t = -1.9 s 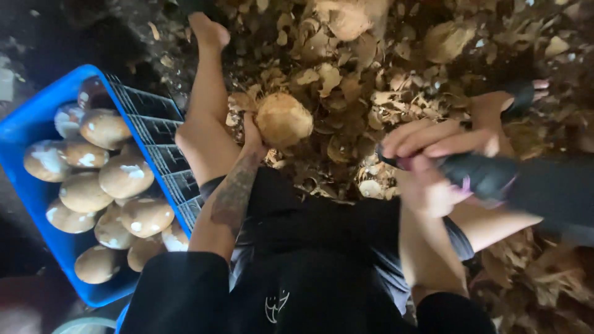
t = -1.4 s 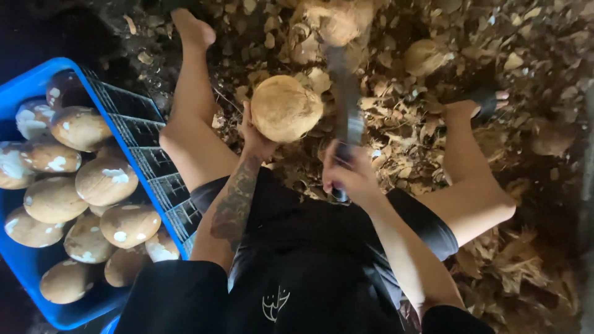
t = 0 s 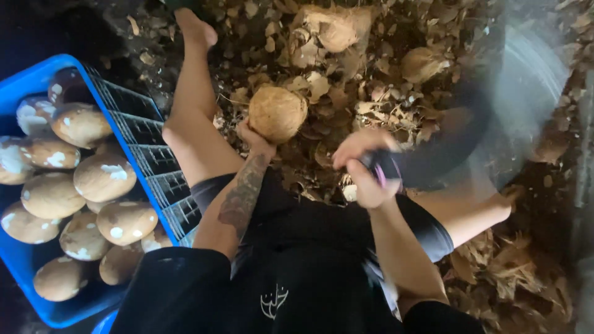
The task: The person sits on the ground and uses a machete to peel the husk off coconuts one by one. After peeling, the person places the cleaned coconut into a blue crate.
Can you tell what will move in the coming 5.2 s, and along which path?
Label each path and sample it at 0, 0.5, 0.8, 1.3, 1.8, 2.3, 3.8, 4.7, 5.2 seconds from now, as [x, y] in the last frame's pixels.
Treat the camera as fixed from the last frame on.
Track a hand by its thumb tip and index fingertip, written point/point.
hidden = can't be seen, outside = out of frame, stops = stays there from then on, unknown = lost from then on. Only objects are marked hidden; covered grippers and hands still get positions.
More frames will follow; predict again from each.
tan coconut: [278, 114] [276, 117] [273, 116] [276, 115] [268, 114] [275, 122] [320, 156] [333, 168] [298, 145]
curved machete: [464, 125] [371, 98] [303, 146] [388, 158] [353, 110] hidden hidden hidden hidden
piece of coconut husk: hidden hidden hidden hidden [310, 97] [318, 119] [343, 62] [460, 131] [535, 136]
left hand: [248, 117]/[257, 112] [248, 119]/[254, 114] [252, 116]/[259, 113] [247, 120]/[255, 113] [250, 119]/[259, 112] [265, 117]/[275, 109] [304, 135]/[330, 126] [320, 156]/[335, 154] [286, 133]/[305, 138]
right hand: [341, 163]/[341, 169] [328, 169]/[331, 168] [306, 175]/[309, 173] [312, 168]/[314, 164] [335, 150]/[342, 145] [297, 149]/[312, 110] [338, 100]/[343, 95] [483, 100]/[484, 86] [503, 119]/[516, 125]

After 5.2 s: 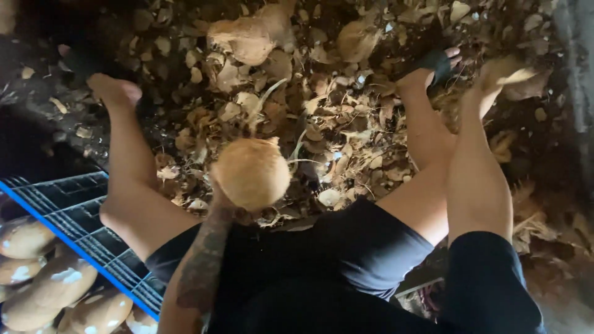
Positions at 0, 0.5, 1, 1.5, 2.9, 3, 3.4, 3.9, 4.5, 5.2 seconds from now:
tan coconut: [252, 173] [225, 165] [223, 164] [235, 161] [241, 159] [242, 151] [227, 161] [227, 153] [225, 157] [214, 162]
curved machete: hidden hidden [309, 124] [367, 198] [270, 190] [265, 186] [276, 179] [266, 197] [261, 193] [273, 180]
left hand: [233, 169]/[259, 162] [205, 157]/[233, 150] [184, 149]/[213, 140] [204, 154]/[226, 145] [213, 154]/[235, 147] [212, 150]/[234, 144] [198, 153]/[224, 145] [197, 154]/[219, 143] [200, 156]/[225, 145] [186, 159]/[215, 146]
right hand: [467, 66]/[485, 67] [315, 163]/[318, 161] [304, 156]/[306, 144] [268, 227]/[275, 221] [280, 230]/[285, 236] [275, 242]/[278, 249] [282, 220]/[285, 220] [269, 229]/[273, 227] [273, 217]/[281, 225] [287, 210]/[291, 213]

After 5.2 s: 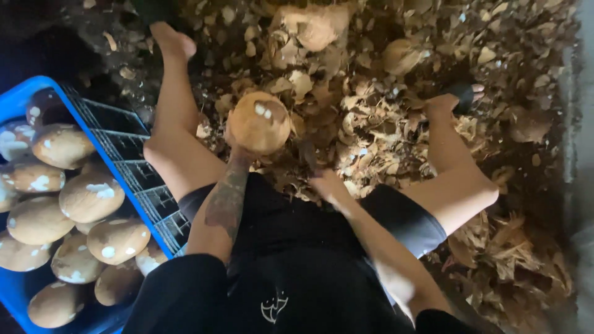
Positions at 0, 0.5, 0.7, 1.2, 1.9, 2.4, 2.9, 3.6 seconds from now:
tan coconut: [260, 122] [263, 123] [257, 125] [259, 128] [265, 128] [269, 126] [270, 128] [279, 124]
curved machete: [308, 153] [385, 199] [299, 167] [300, 149] [307, 149] [380, 229] [462, 237] [368, 108]
left hand: [237, 112]/[263, 109] [231, 113]/[256, 108] [226, 110]/[254, 105] [230, 109]/[257, 107] [225, 112]/[255, 103] [242, 110]/[263, 110] [235, 113]/[266, 110] [253, 116]/[272, 110]
right hand: [315, 183]/[317, 188] [313, 183]/[313, 182] [316, 190]/[314, 190] [315, 187]/[313, 184] [311, 195]/[315, 204] [318, 187]/[315, 185] [329, 187]/[329, 190] [318, 176]/[317, 181]

